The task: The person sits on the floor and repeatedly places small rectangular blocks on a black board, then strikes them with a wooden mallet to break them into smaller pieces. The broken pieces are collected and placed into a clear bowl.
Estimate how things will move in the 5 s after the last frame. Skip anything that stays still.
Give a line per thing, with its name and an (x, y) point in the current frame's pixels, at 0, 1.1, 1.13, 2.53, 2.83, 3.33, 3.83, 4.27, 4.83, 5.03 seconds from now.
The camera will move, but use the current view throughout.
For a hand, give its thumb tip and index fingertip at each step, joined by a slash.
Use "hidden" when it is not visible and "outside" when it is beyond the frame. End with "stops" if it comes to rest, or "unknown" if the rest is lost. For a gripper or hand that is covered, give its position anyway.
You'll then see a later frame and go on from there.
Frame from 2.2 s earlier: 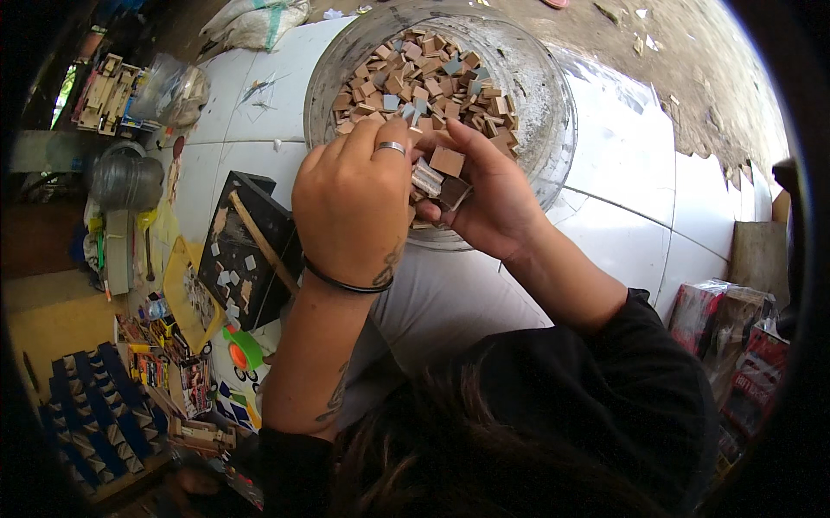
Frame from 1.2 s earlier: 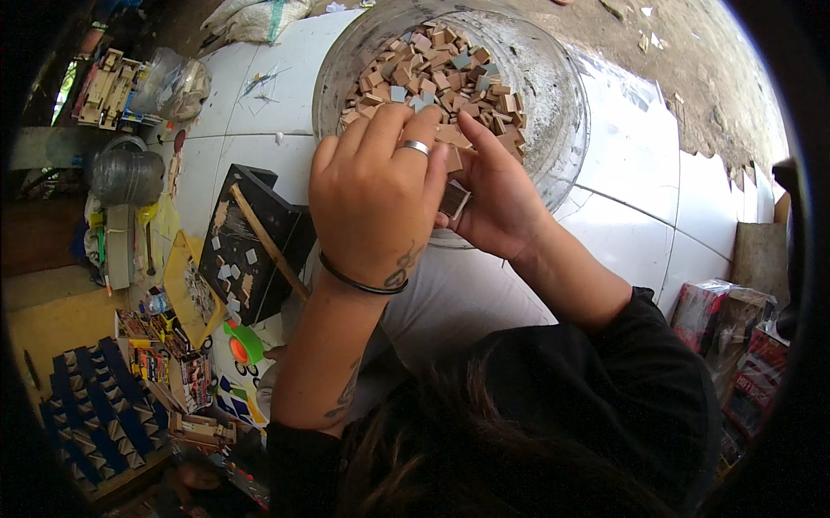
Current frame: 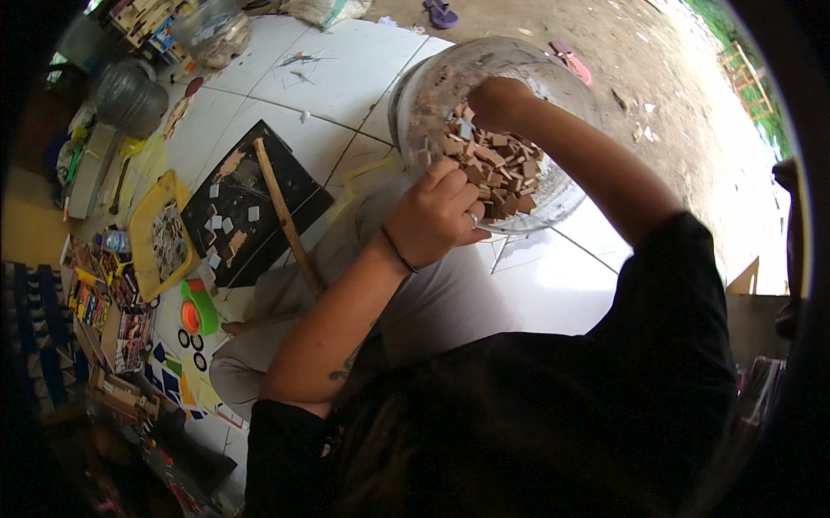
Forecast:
large clear plastic container: (497, 132) (496, 134) (497, 133) (497, 130) (496, 129) (496, 129) (493, 126) (490, 131) (485, 89) (480, 81)
handful of small square tiles: hidden hidden hidden hidden hidden hidden hidden (507, 106) (228, 206) (234, 207)
left hand: (489, 234)/(467, 212) (488, 232)/(467, 207) (489, 233)/(467, 208) (478, 227)/(469, 203) (477, 226)/(468, 202) (485, 227)/(467, 201) (480, 226)/(472, 204) (500, 214)/(495, 186) (514, 196)/(509, 164) (506, 196)/(501, 155)
right hand: (481, 122)/(483, 112) (465, 84)/(463, 88) (466, 84)/(463, 87) (463, 76)/(468, 84) (469, 103)/(464, 99) (456, 115)/(474, 104) (459, 119)/(475, 111) (485, 149)/(446, 92) (221, 220)/(238, 201) (190, 214)/(223, 194)

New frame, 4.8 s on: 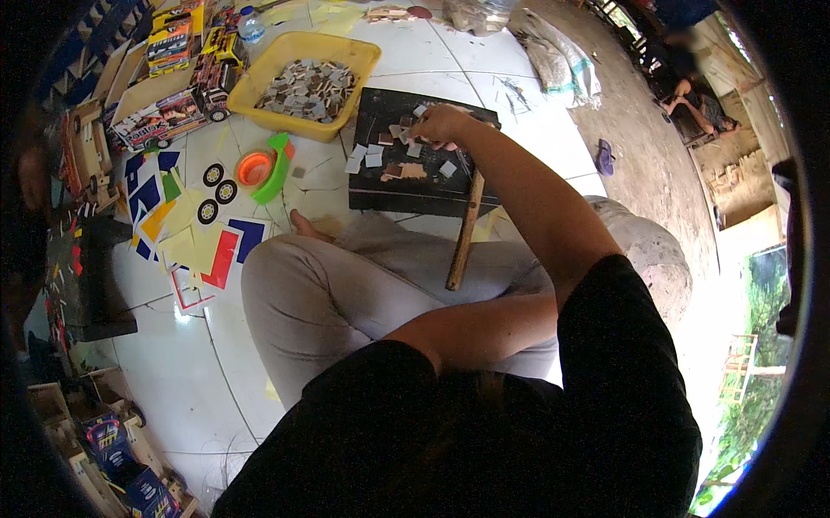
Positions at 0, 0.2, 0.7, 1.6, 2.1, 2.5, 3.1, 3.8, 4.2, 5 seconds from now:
large clear plastic container: (638, 256) (645, 253) (618, 201) (606, 197) stops
left hand: (605, 326)/(615, 307) (606, 323)/(622, 299) (620, 246)/(625, 221) (408, 176)/(413, 165) (419, 170)/(415, 160) (415, 165)/(418, 150) (422, 158)/(426, 148) (414, 167)/(414, 158) (414, 168)/(410, 162) (418, 159)/(414, 156)
right hand: (401, 136)/(422, 138) (396, 102)/(414, 119) (651, 207)/(652, 190) (461, 159)/(470, 155) (468, 154)/(474, 156) (465, 151)/(464, 154) (437, 167)/(430, 172) (434, 148)/(436, 146) (426, 153)/(429, 149) (454, 189)/(490, 168)

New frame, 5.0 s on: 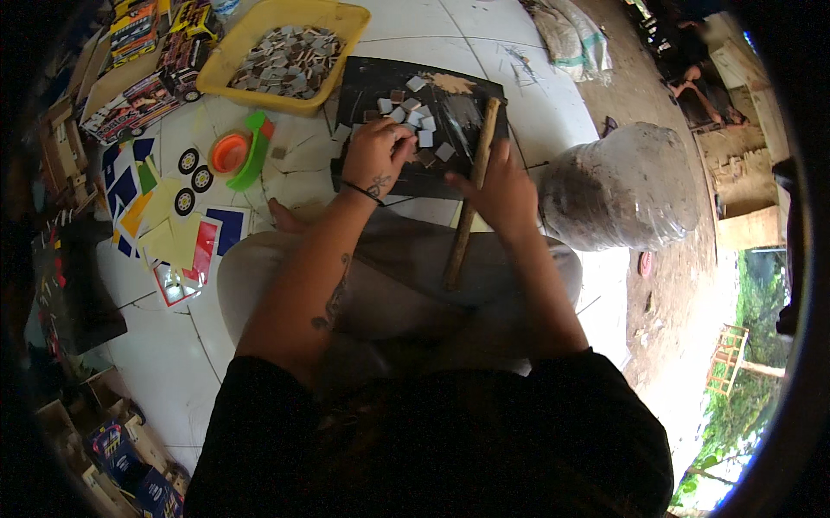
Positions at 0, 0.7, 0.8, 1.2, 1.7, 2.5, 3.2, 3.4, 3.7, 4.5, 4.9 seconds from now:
wooden-handled hammer: (472, 192) (497, 163) (489, 171) (483, 166) (489, 171) (490, 170) (487, 171) (535, 123) (503, 121) (495, 107) (499, 121)
small square tile: (407, 140) hidden hidden hidden hidden hidden hidden hidden (368, 96) hidden hidden
left hand: (411, 139)/(406, 136) (411, 138)/(404, 136) (411, 138)/(404, 136) (412, 136)/(404, 135) (408, 140)/(402, 138) (415, 142)/(407, 142) (413, 145)/(407, 141) (415, 143)/(409, 137) (375, 93)/(364, 85) (378, 155)/(381, 142) (374, 175)/(364, 165)
right hand: (452, 174)/(493, 152) (516, 243)/(524, 199) (515, 248)/(526, 200) (508, 254)/(514, 204) (510, 248)/(517, 201) (515, 258)/(519, 211) (511, 245)/(514, 200) (535, 191)/(541, 145) (506, 176)/(511, 136) (495, 149)/(498, 127) (488, 139)/(493, 122)

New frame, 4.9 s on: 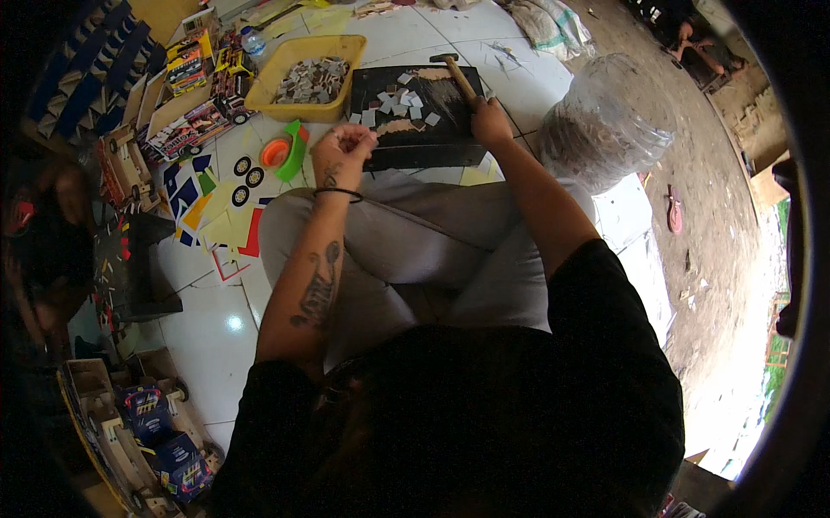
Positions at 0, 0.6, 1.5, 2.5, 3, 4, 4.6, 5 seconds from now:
wooden-handled hammer: (466, 87) (450, 79) (450, 79) (450, 79) (463, 86) (447, 129) (447, 128) (458, 124)
small square tile: (370, 136) (395, 124) (408, 125) (407, 118) hidden hidden hidden hidden
left hand: (375, 134)/(368, 131) (397, 128)/(394, 120) (411, 129)/(401, 126) (408, 123)/(403, 120) stops
right hand: (476, 113)/(479, 100) (445, 116)/(454, 113) (411, 111)/(414, 107) (411, 118)/(413, 110) (493, 130)/(498, 111) (513, 199)/(508, 167) (515, 203)/(509, 168) (515, 207)/(509, 173)

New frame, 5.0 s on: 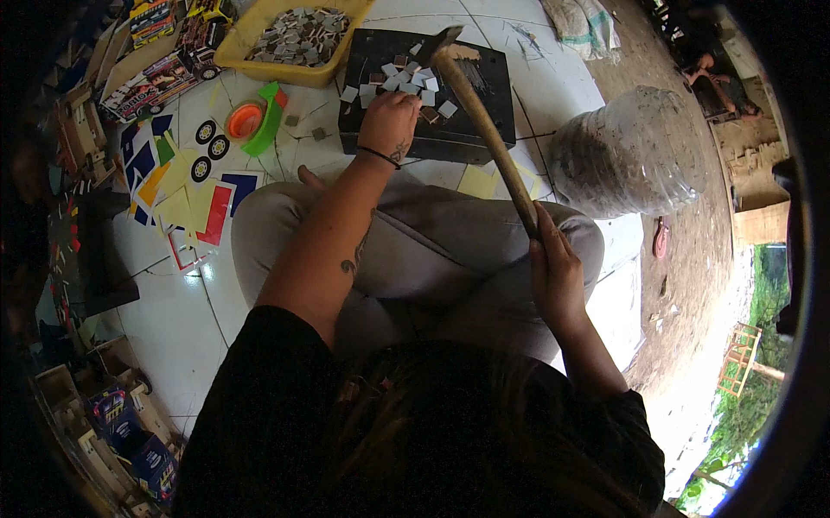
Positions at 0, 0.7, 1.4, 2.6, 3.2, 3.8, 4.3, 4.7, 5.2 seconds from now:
wooden-handled hammer: (490, 133) (522, 84) (489, 67) (502, 100) stops
left hand: (419, 105)/(414, 105) (387, 73)/(382, 73) (315, 152)/(317, 132) (424, 108)/(416, 100) (413, 110)/(407, 102) (417, 113)/(405, 105) (413, 115)/(406, 105) (413, 114)/(409, 105) (415, 107)/(410, 101)
right hand: (532, 244)/(535, 204) (541, 149)/(545, 120) (461, 100)/(469, 96) (463, 96)/(462, 94) (432, 99)/(437, 98) (423, 99)/(428, 95) stops

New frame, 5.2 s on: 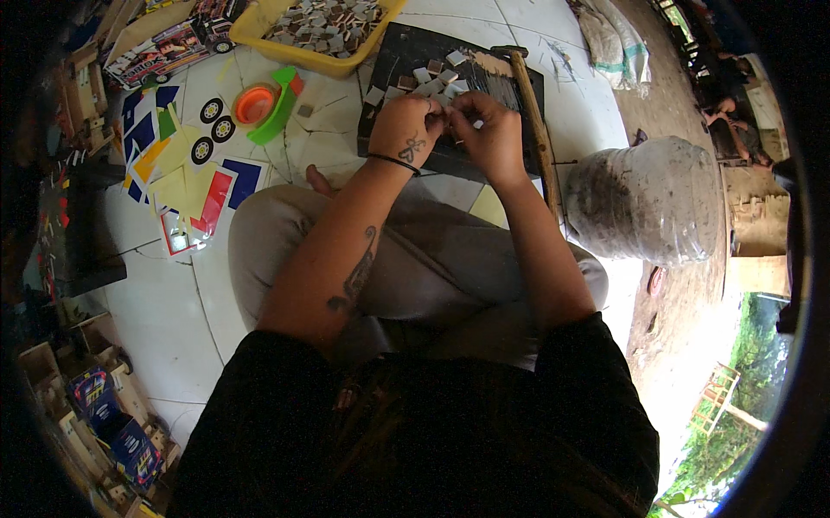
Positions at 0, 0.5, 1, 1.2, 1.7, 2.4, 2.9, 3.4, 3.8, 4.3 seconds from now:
wooden-handled hammer: (536, 127) (541, 108) (508, 179) (509, 183) (527, 178) (523, 168) (532, 165) (509, 171) (543, 133) (535, 93)
left hand: (443, 120)/(439, 113) (442, 117)/(440, 113) (441, 117)/(439, 113) (441, 116)/(439, 112) (445, 116)/(442, 112) (445, 114)/(441, 110) (443, 115)/(440, 111) (443, 116)/(440, 112) (413, 75)/(407, 75) (383, 103)/(374, 81)
right hand: (452, 113)/(457, 105) (544, 167)/(555, 144) (539, 283)/(549, 245) (542, 284)/(551, 246) (549, 283)/(559, 240) (545, 284)/(554, 240) (547, 285)/(556, 242) (540, 277)/(550, 232) (543, 192)/(554, 155) (495, 123)/(508, 115)

